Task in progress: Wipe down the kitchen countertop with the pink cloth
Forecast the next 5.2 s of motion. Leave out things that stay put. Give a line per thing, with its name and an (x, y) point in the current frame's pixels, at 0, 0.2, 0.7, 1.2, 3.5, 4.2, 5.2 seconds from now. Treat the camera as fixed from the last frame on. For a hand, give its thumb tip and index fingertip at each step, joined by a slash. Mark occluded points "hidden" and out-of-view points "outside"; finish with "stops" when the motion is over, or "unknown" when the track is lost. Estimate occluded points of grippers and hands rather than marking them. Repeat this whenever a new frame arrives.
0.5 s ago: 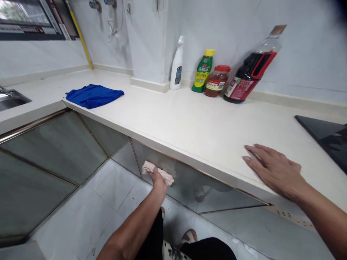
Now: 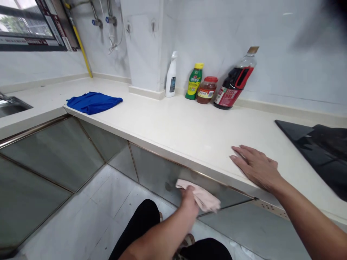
pink cloth: (199, 195) (163, 172) (225, 201) (153, 161) hidden (140, 135) (234, 157)
left hand: (195, 186)/(189, 183) (159, 165)/(154, 162) (233, 200)/(219, 187) (152, 154)/(148, 150) unknown
right hand: (234, 155)/(233, 149) (234, 154)/(232, 149) (234, 154)/(231, 148) (232, 153)/(229, 147) (230, 155)/(228, 147) (230, 157)/(227, 148) (268, 164)/(249, 151)

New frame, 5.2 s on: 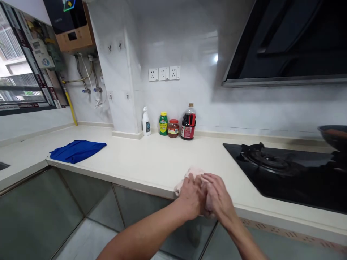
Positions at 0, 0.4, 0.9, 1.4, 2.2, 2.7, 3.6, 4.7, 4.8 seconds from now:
pink cloth: (194, 182) (200, 190) (199, 188) outside (236, 184) (238, 181) (246, 167) outside outside
left hand: (211, 209)/(211, 183) (187, 196)/(187, 180) (175, 175)/(174, 169) (175, 178)/(174, 170) (176, 178)/(174, 170) (176, 179)/(175, 172) (175, 178)/(174, 172) stops
right hand: (208, 183)/(201, 175) (194, 201)/(197, 180) (200, 207)/(196, 187) outside (227, 188)/(222, 178) (237, 176)/(235, 176) (240, 163)/(241, 159) outside outside

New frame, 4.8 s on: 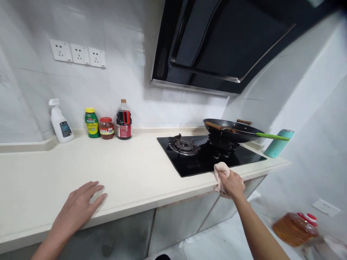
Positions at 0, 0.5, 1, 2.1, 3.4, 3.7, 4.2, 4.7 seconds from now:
pink cloth: (222, 177) (156, 193) (164, 181) (115, 150) (122, 182) (162, 170) (99, 215) (170, 197)
left hand: (103, 195)/(102, 187) (102, 195)/(102, 188) (99, 197)/(101, 190) (100, 200)/(102, 191) (92, 191)/(94, 183) (98, 193)/(98, 188) (89, 188)/(95, 188) (91, 189)/(96, 189)
right hand: (221, 171)/(224, 172) (152, 198)/(153, 185) (165, 181)/(168, 171) (103, 157)/(109, 148) (125, 191)/(123, 181) (158, 179)/(159, 171) (80, 247)/(89, 224) (171, 207)/(163, 195)

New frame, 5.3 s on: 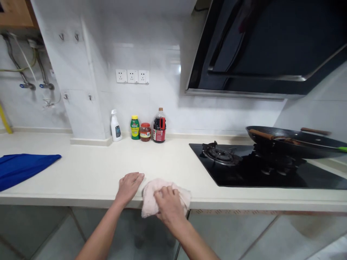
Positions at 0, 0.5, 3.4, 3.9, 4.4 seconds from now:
pink cloth: (163, 196) (167, 174) (168, 177) (106, 169) (94, 182)
left hand: (141, 176)/(143, 177) (137, 175)/(140, 176) (176, 181)/(174, 170) (112, 166)/(108, 161) (103, 177)/(99, 170)
right hand: (160, 213)/(157, 196) (165, 176)/(170, 165) unknown

